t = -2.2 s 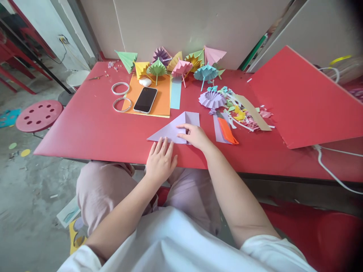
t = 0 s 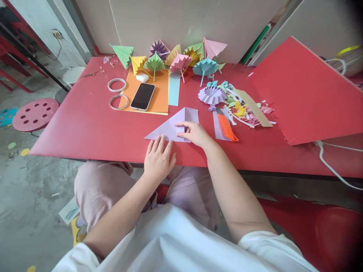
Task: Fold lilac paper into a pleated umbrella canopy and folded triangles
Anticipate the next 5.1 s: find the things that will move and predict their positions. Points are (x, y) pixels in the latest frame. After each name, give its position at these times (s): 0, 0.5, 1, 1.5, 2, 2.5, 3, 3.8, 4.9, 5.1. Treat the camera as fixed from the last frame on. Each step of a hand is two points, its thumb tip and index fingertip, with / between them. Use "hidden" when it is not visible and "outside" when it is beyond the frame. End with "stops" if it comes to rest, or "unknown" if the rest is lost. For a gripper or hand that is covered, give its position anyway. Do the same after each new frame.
right hand: (177, 135)/(174, 125) (177, 136)/(174, 126) (177, 135)/(174, 125) (177, 135)/(174, 125) (177, 135)/(174, 125) (177, 135)/(174, 126) (177, 135)/(174, 126) (177, 135)/(174, 126) (177, 135)/(174, 136) (176, 136)/(173, 137)

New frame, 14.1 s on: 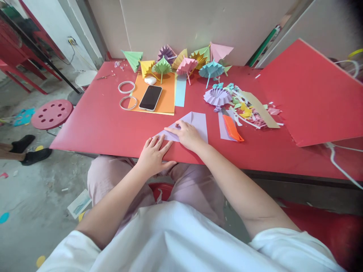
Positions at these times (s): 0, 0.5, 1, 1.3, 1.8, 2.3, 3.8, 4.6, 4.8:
left hand: (175, 162)/(171, 142) (165, 149)/(162, 140) (178, 152)/(168, 134) (174, 153)/(166, 135) (151, 147)/(144, 137) (170, 141)/(168, 134) (180, 161)/(178, 138) stops
right hand: (176, 132)/(166, 129) (179, 132)/(166, 129) (178, 133)/(167, 129) (178, 133)/(166, 130) (179, 132)/(165, 130) (176, 132)/(164, 129) (183, 125)/(188, 112) (173, 133)/(164, 130) (173, 130)/(168, 127)

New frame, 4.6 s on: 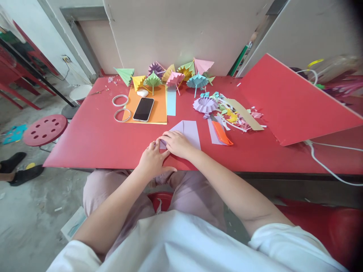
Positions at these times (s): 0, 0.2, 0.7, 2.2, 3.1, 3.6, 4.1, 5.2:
left hand: (176, 169)/(170, 148) (177, 169)/(171, 148) (167, 164)/(160, 149) (152, 143)/(160, 139) (168, 150)/(168, 140) (179, 163)/(180, 144) (181, 164)/(179, 145) (176, 149)/(181, 142)
right hand: (168, 142)/(159, 139) (168, 139)/(163, 136) (170, 136)/(174, 127) (171, 137)/(174, 126) (172, 136)/(174, 126) (180, 141)/(176, 133) (186, 139)/(181, 136) (186, 141)/(181, 138)

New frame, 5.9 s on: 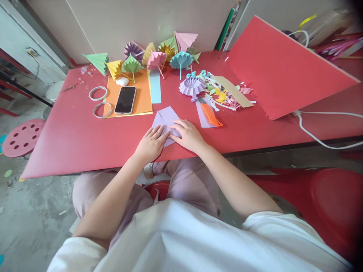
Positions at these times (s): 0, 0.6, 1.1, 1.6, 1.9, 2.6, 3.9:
right hand: (169, 135)/(169, 128) (170, 128)/(165, 128) (156, 129)/(151, 130) (160, 123)/(155, 123) (164, 119)/(158, 115) (152, 127)/(153, 126) (157, 111)/(155, 113)

